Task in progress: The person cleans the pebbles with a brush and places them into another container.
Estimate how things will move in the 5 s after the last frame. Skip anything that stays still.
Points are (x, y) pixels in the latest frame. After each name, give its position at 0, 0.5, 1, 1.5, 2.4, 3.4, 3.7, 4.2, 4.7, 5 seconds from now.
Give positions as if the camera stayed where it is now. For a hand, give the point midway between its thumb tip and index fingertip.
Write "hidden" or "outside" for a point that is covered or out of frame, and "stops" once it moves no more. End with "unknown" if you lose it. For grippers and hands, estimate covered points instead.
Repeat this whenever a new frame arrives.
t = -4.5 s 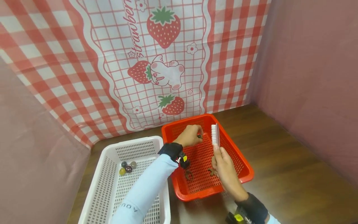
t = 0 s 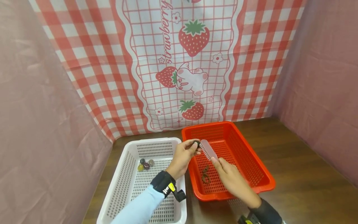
dark pebble: (197, 144) (203, 148) (200, 149) (196, 145) (204, 150) (204, 150) (200, 146) (201, 144) (202, 147) (200, 144)
left hand: (204, 143) (210, 149) (209, 149) (202, 143) (210, 149) (210, 150) (207, 145) stops

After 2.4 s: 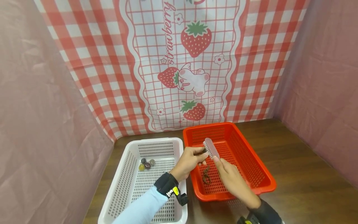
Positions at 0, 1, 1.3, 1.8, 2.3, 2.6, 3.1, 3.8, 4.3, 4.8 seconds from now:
dark pebble: (205, 151) (205, 150) (201, 146) (202, 145) (203, 148) (201, 144) (206, 149) stops

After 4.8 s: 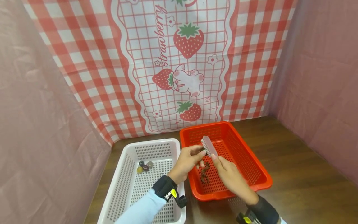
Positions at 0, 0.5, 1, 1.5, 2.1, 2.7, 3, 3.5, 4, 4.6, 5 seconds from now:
dark pebble: (202, 149) (198, 147) (199, 148) (193, 148) (184, 145) (177, 144) (176, 144) (174, 145) (172, 146) (168, 146) (168, 150)
left hand: (208, 148) (205, 147) (205, 148) (198, 145) (188, 142) (182, 141) (179, 141) (178, 142) (175, 143) (172, 145) (172, 147)

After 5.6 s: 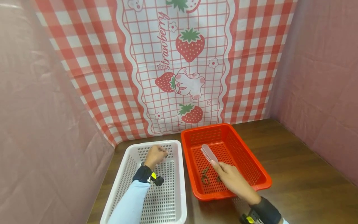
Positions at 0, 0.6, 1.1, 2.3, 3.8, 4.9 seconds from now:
pink brush with white bristles: (210, 154) (210, 154) (211, 154) (211, 153) (221, 179) (225, 187)
dark pebble: (167, 155) (164, 157) hidden hidden hidden (160, 166)
left hand: (170, 152) (167, 155) (165, 158) (162, 161) (187, 158) (200, 190)
right hand: (215, 165) (217, 167) (218, 166) (218, 166) (232, 180) (235, 183)

